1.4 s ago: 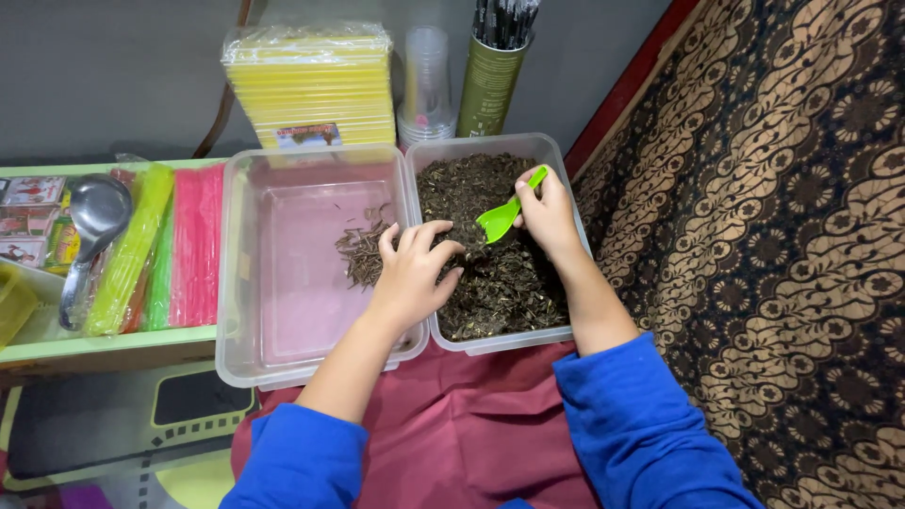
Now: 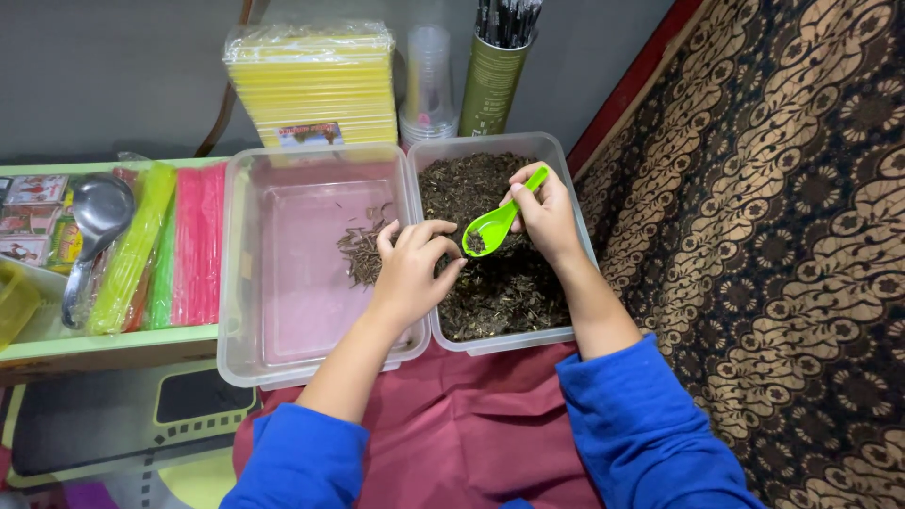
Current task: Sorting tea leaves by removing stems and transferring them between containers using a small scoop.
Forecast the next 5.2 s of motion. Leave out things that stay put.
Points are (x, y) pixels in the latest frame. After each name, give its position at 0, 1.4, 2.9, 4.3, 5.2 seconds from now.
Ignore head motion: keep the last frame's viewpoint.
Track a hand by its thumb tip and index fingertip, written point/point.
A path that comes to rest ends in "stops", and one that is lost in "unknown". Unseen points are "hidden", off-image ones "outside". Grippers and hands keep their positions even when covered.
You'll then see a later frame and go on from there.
small green plastic scoop: (501, 218) (488, 234) (512, 222) (486, 229) (476, 239)
left hand: (461, 263)/(455, 260) (455, 262)/(447, 267) (394, 219)/(382, 197) (440, 243)/(441, 239) (438, 243)/(440, 239)
right hand: (515, 184)/(513, 180) (496, 205)/(493, 200) (520, 192)/(507, 183) (496, 214)/(481, 213) (484, 231)/(473, 232)

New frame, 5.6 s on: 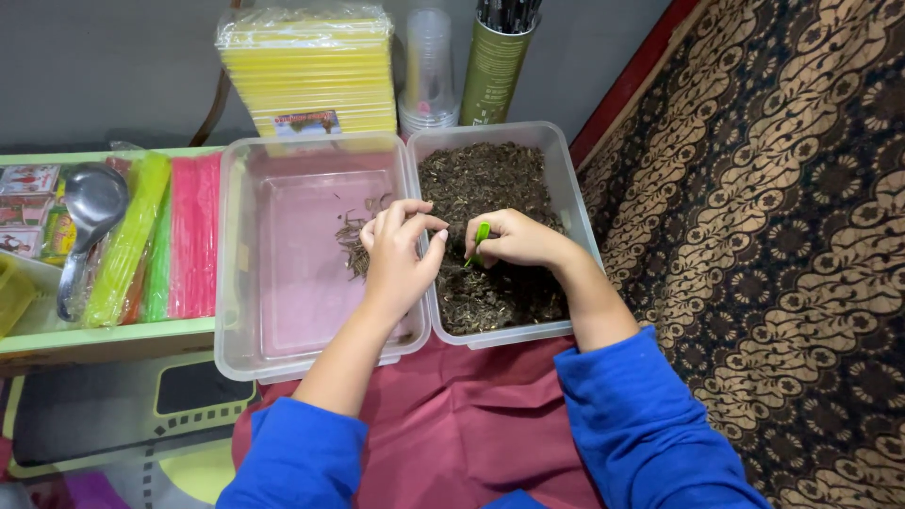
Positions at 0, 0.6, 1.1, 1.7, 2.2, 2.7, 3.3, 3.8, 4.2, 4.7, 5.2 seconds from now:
small green plastic scoop: (479, 239) (496, 241) (513, 173) (454, 253) (480, 249) (487, 225) (488, 227) (490, 228) (492, 207) (509, 162) (528, 175)
left hand: (443, 236)/(444, 232) (446, 240)/(447, 234) (448, 239)/(448, 226) (438, 234)/(423, 194) (440, 241)/(438, 221) (450, 255)/(451, 246) (453, 266)/(453, 253) (458, 269)/(456, 265) (444, 240)/(443, 240) (397, 214)/(399, 214) (387, 212)/(377, 200)
right hand: (475, 252)/(466, 254) (499, 242)/(487, 246) (526, 189)/(513, 200) (471, 255)/(452, 264) (477, 234)/(475, 241) (494, 210)/(481, 208) (494, 213)/(479, 212) (494, 216)/(480, 215) (510, 197)/(496, 194) (526, 174)/(513, 177) (542, 173)/(530, 167)

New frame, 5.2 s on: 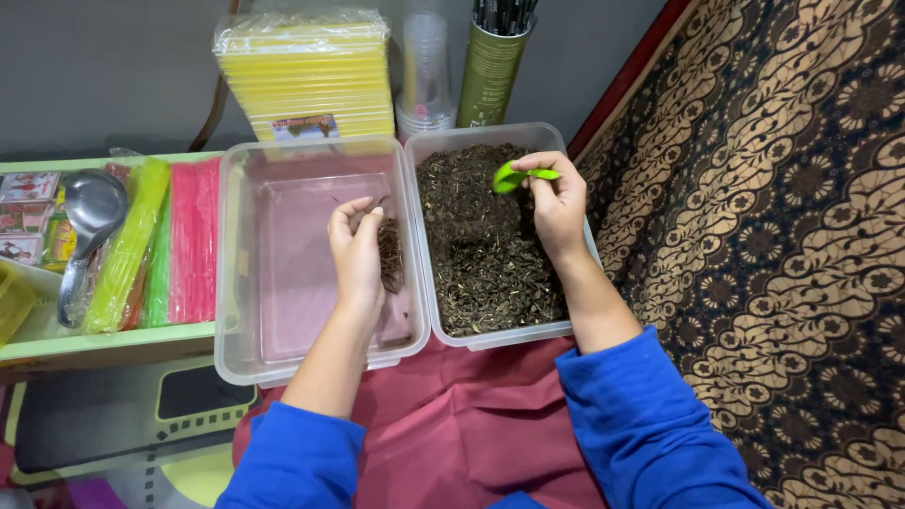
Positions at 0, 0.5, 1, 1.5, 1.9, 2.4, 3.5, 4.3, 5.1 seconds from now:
small green plastic scoop: (519, 175) (509, 220) (510, 217) (509, 214) (502, 214) (488, 218) (483, 228) (475, 233) (491, 219)
left hand: (379, 213)/(370, 202) (382, 211)/(372, 198) (382, 210)/(373, 198) (384, 211)/(377, 200) (411, 217)/(411, 208) (457, 248)/(441, 259) (390, 214)/(367, 195) (393, 216)/(371, 196) (455, 262)/(462, 239)
right hand: (533, 173)/(520, 167) (510, 190)/(497, 176) (514, 180)/(506, 166) (520, 174)/(514, 164) (519, 174)/(515, 167) (511, 184)/(508, 180) (482, 205)/(474, 202) (472, 218)/(464, 216) (505, 179)/(500, 176)

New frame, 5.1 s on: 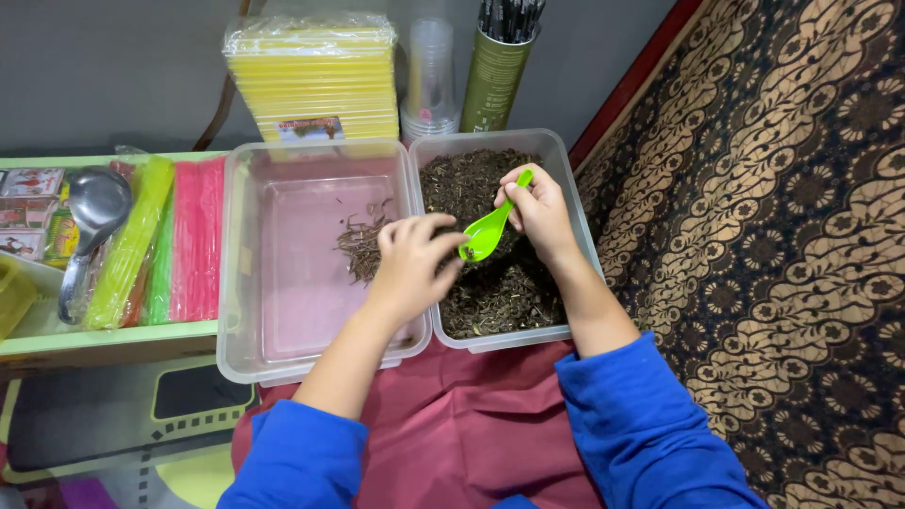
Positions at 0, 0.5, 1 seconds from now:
left hand: (458, 265)/(466, 243) (464, 276)/(464, 267) (460, 261)/(465, 253)

